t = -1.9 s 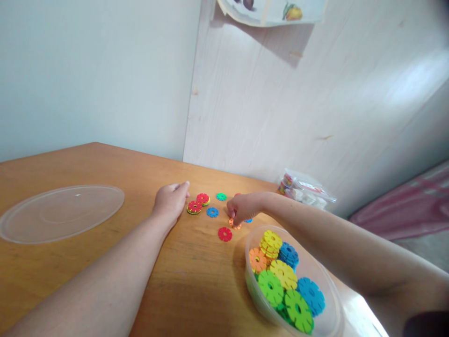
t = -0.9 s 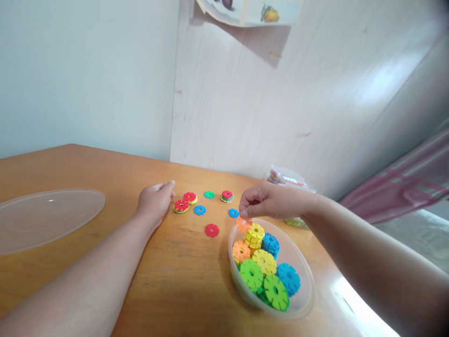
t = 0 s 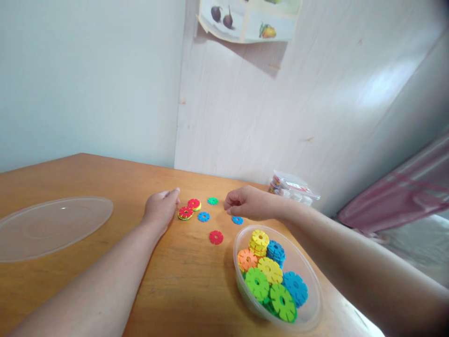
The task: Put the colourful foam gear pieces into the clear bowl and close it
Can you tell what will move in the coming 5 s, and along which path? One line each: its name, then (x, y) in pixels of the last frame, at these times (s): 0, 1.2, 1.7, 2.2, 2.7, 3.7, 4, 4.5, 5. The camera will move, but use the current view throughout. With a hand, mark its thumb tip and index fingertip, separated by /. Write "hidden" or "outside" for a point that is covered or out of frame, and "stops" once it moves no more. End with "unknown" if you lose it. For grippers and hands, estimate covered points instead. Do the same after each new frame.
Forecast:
red gear piece: (194, 203) (213, 205) (246, 255) (249, 259) (249, 259) hidden hidden hidden hidden
red gear piece: (185, 213) (185, 213) (185, 213) (185, 213) (187, 210) (249, 260) stops
orange gear piece: hidden (194, 205) (194, 205) (194, 205) (194, 205) (194, 205) (194, 205) (197, 200) (247, 235)
right hand: (233, 214)/(231, 215) (214, 216)/(209, 203) (255, 260)/(248, 234) (193, 224)/(193, 208) (188, 219)/(186, 208) (226, 219)/(226, 211) (202, 213)/(199, 197) (199, 209)/(197, 198) (252, 250)/(245, 231)

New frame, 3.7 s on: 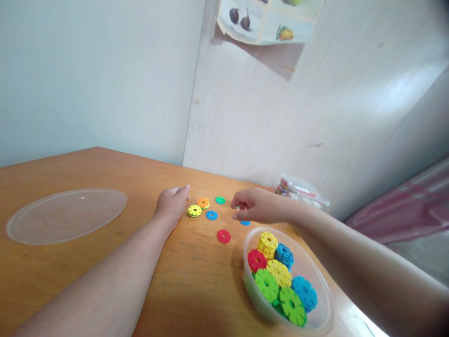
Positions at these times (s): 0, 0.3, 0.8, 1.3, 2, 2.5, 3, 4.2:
orange gear piece: (203, 202) (203, 202) (206, 197) (256, 236) (258, 257) (258, 257) (258, 257) hidden
red gear piece: (223, 236) (223, 236) (223, 236) (223, 236) (223, 236) (222, 234) (235, 222) (258, 257)
right hand: (236, 218)/(235, 210) (210, 211)/(207, 195) (208, 207)/(206, 196) (262, 250)/(254, 232) (223, 248)/(226, 230) (221, 248)/(227, 234) (237, 220)/(237, 221) (210, 222)/(216, 215)

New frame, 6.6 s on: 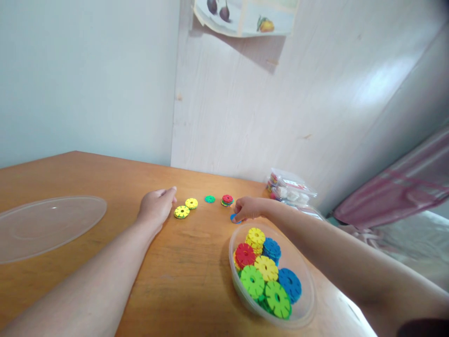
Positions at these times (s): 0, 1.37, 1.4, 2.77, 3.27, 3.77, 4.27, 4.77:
blue gear piece: (235, 219) (272, 247) (272, 247) (272, 247) (272, 247) (272, 247) (272, 247) hidden
red gear piece: (227, 198) (227, 198) (227, 198) (248, 229) (244, 255) stops
blue gear piece: hidden hidden hidden (229, 198) (229, 198) (227, 198) (248, 202) (273, 247)
right hand: (234, 223)/(240, 221) (280, 230)/(279, 230) (275, 225)/(274, 225) (255, 243)/(245, 225) (244, 211)/(242, 205) (229, 205)/(229, 200) (250, 209)/(247, 201) (283, 250)/(271, 229)

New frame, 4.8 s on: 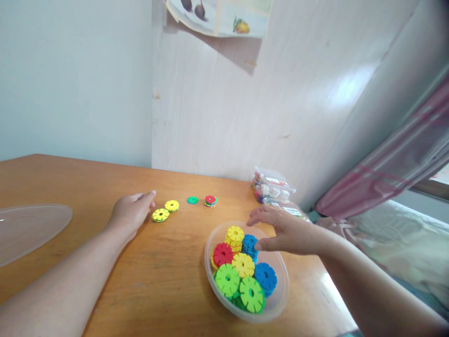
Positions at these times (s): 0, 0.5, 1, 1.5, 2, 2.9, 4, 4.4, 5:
red gear piece: (210, 198) (210, 198) (210, 195) (226, 233) (223, 254) stops
green gear piece: hidden hidden hidden (209, 200) (209, 200) (216, 204) (229, 279) stops
yellow gear piece: hidden hidden hidden hidden hidden (209, 200) (211, 200) (212, 198) (246, 252)
right hand: (260, 247)/(251, 227) (219, 205)/(219, 196) (211, 202)/(212, 197) (231, 248)/(222, 230) (224, 207)/(223, 201) (220, 213)/(216, 202) (212, 206)/(212, 196) (213, 205)/(213, 196) (258, 267)/(238, 246)

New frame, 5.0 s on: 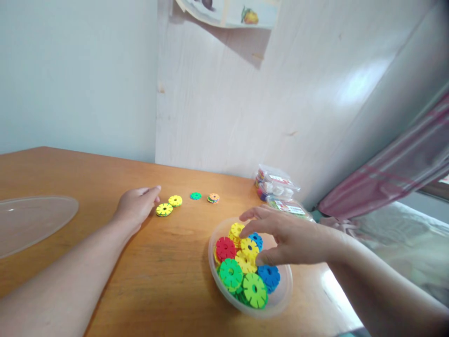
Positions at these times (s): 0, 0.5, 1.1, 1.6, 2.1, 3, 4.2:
yellow gear piece: (248, 248) (246, 259) stops
orange gear piece: (213, 197) (213, 197) (214, 195) (240, 221) (239, 230) stops
blue gear piece: hidden hidden hidden (212, 197) (212, 197) (214, 197) (254, 222)
right hand: (261, 264)/(241, 242) (228, 205)/(224, 197) (217, 203)/(215, 197) (247, 234)/(236, 218) (234, 209)/(230, 199) (219, 201)/(217, 194) (258, 231)/(250, 219)

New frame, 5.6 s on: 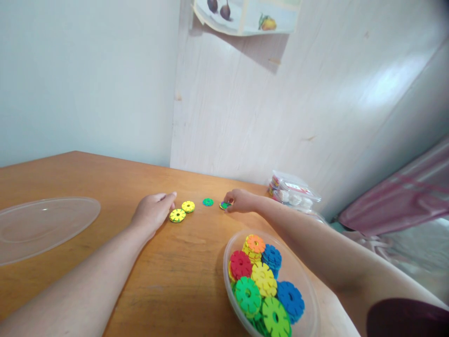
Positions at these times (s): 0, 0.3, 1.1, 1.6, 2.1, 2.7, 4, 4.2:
green gear piece: (225, 205) (233, 218) (280, 300) (281, 315) stops
purple gear piece: hidden (226, 204) (226, 204) (226, 204) (225, 203) (247, 239) (253, 296) (253, 296)
right hand: (227, 212)/(225, 204) (230, 205)/(230, 205) (291, 300)/(282, 293) (251, 218)/(247, 217) (225, 209)/(225, 205) (255, 254)/(243, 237) (227, 211)/(227, 204) (224, 211)/(224, 207)

